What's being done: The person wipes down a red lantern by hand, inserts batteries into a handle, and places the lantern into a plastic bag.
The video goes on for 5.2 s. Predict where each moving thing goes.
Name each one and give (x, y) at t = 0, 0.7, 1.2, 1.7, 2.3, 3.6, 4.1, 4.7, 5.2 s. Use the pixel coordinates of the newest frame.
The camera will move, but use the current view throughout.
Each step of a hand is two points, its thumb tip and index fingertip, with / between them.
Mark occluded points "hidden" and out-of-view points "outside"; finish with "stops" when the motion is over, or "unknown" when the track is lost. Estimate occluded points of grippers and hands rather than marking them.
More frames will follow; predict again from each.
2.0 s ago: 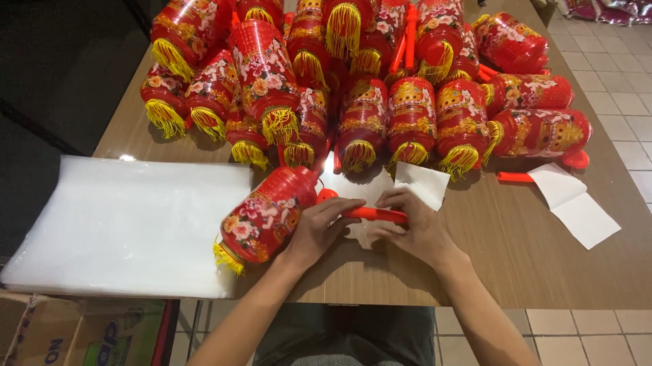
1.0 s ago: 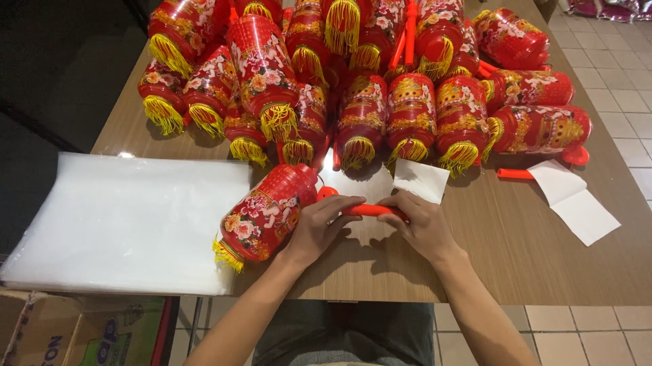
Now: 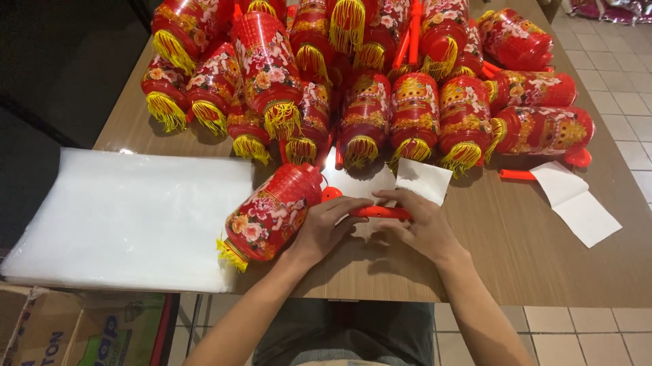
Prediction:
left hand: (364, 217)/(373, 200) (360, 214)/(368, 197) (361, 215)/(370, 199) (360, 216)/(370, 198) (361, 218)/(371, 200) (364, 218)/(373, 199) (365, 220)/(375, 200) (364, 223)/(373, 205) (365, 231)/(377, 210)
right hand: (374, 221)/(376, 194) (379, 214)/(383, 201) (382, 213)/(386, 202) (378, 217)/(385, 198) (378, 217)/(384, 200) (380, 216)/(387, 204) (376, 222)/(382, 203) (381, 216)/(380, 212) (381, 227)/(371, 213)

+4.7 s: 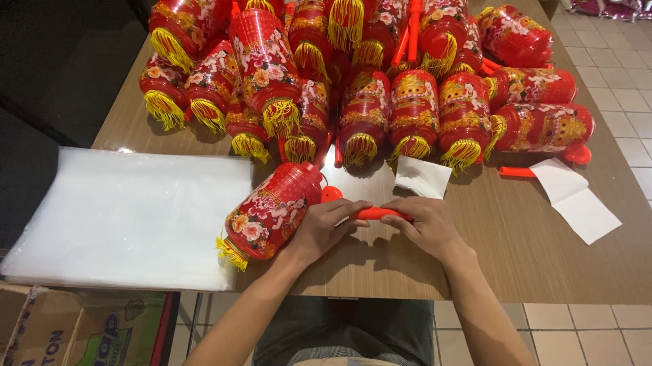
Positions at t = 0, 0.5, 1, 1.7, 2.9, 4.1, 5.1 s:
red lantern with yellow tassel: (272, 210) (272, 210) (272, 210) (295, 197) (346, 159) stops
red plastic handle tube: (382, 213) (382, 218) (381, 220) (409, 184) (405, 158) stops
left hand: (364, 221)/(373, 203) (364, 229)/(377, 208) (370, 219)/(377, 210) (314, 215)/(280, 165) (312, 131)/(342, 134) (318, 132)/(335, 140) (313, 138)/(340, 140)
right hand: (380, 214)/(380, 210) (380, 225)/(371, 211) (377, 224)/(372, 222) (409, 193)/(394, 181) (407, 161)/(390, 161) stops

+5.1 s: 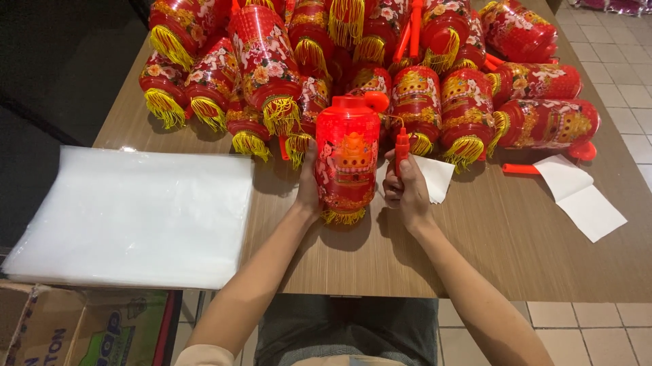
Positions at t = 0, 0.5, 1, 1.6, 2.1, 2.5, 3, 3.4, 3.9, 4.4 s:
left hand: (312, 136)/(340, 137) (310, 137)/(347, 140) (313, 137)/(343, 138) (312, 134)/(349, 141) (312, 121)/(350, 154) (315, 134)/(343, 140) stops
right hand: (405, 159)/(387, 157) (404, 162)/(386, 166) stops

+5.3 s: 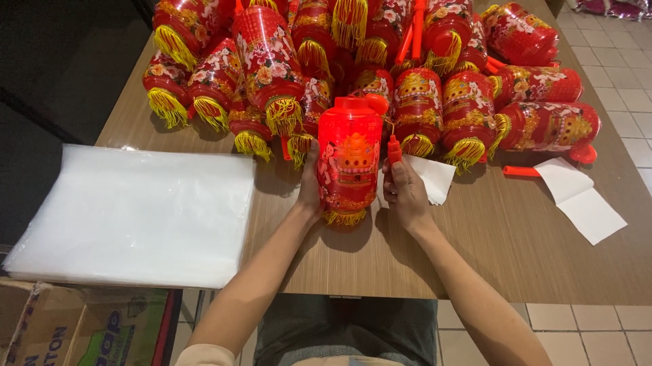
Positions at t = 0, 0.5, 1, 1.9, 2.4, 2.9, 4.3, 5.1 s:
red lantern with yellow tassel: (349, 160) (350, 160) (350, 160) (291, 175) (274, 169) stops
red plastic handle tube: (394, 158) (394, 158) (396, 159) (411, 179) (399, 193) (395, 194) (393, 197) (388, 194)
left hand: (317, 135)/(343, 137) (321, 133)/(342, 137) (319, 127)/(353, 137) (306, 208)/(313, 152) (382, 211)/(385, 185) (385, 200)/(374, 182) (382, 206)/(363, 193) (374, 204)/(359, 188)
right hand: (399, 160)/(384, 173) (398, 162)/(384, 175) (396, 161)/(382, 171) (397, 186)/(400, 170) (388, 202)/(393, 183) (387, 199)/(384, 193) (375, 207)/(380, 185) (392, 189)/(387, 189)

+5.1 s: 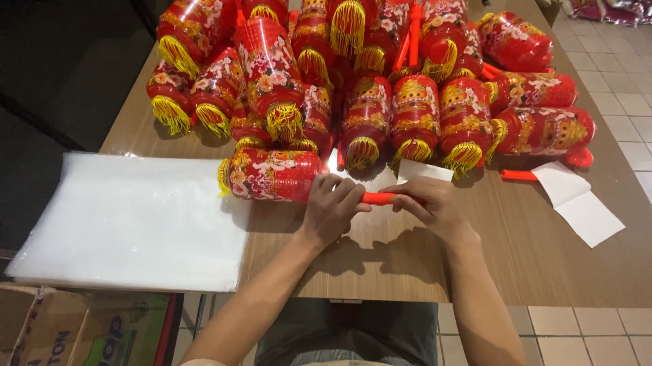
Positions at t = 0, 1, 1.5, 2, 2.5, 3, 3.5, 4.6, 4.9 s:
red plastic handle tube: (387, 199) (389, 198) (390, 194) (389, 196) (389, 194) (395, 188) (368, 183) (353, 181) (352, 181)
blue and white battery: hidden hidden hidden hidden hidden (415, 180) hidden (393, 220) (395, 219)
blue and white battery: hidden hidden hidden hidden hidden hidden hidden (408, 201) (421, 193)
left hand: (374, 209)/(359, 193) (372, 206)/(360, 189) (370, 204)/(358, 188) (370, 204)/(358, 188) (372, 203)/(358, 188) (375, 208)/(368, 196) (361, 185)/(361, 168) (345, 184)/(342, 170) (345, 184)/(343, 170)
right hand: (391, 194)/(386, 194) (396, 193)/(385, 186) (381, 208)/(382, 178) (380, 204)/(385, 190) (382, 199)/(383, 191) (394, 193)/(399, 176) (385, 181)/(376, 170) (392, 207)/(392, 205) (410, 211)/(406, 198)

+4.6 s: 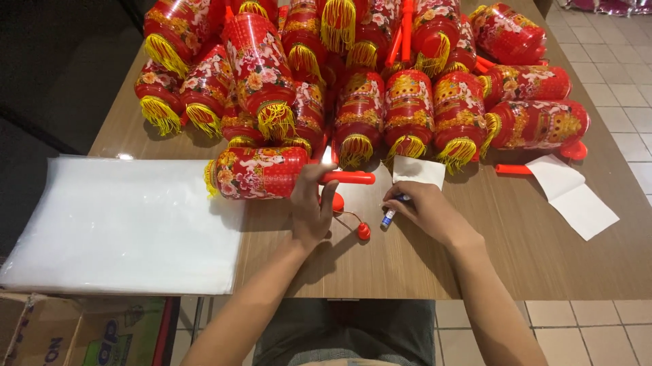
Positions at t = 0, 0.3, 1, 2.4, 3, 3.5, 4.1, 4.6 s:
red plastic handle tube: (346, 178) (346, 178) (371, 173) (371, 173) (397, 195) (417, 181) (394, 202) (393, 194)
blue and white battery: (388, 217) (390, 216) (390, 216) (375, 211) (371, 207) (366, 203) stops
blue and white battery: (402, 197) (415, 189) (400, 223) (390, 215) stops
left hand: (339, 182)/(335, 167) (338, 181)/(336, 167) (358, 189)/(347, 183) (357, 188)/(348, 183) (378, 214)/(373, 197) (376, 220)/(375, 205) (370, 202)/(371, 189) (367, 198)/(368, 185)
right hand: (386, 203)/(386, 201) (405, 207)/(401, 194) (394, 239)/(395, 209) (377, 229)/(379, 199) (395, 197)/(391, 185) (417, 182)/(406, 166) (386, 205)/(388, 198) (391, 206)/(400, 181)

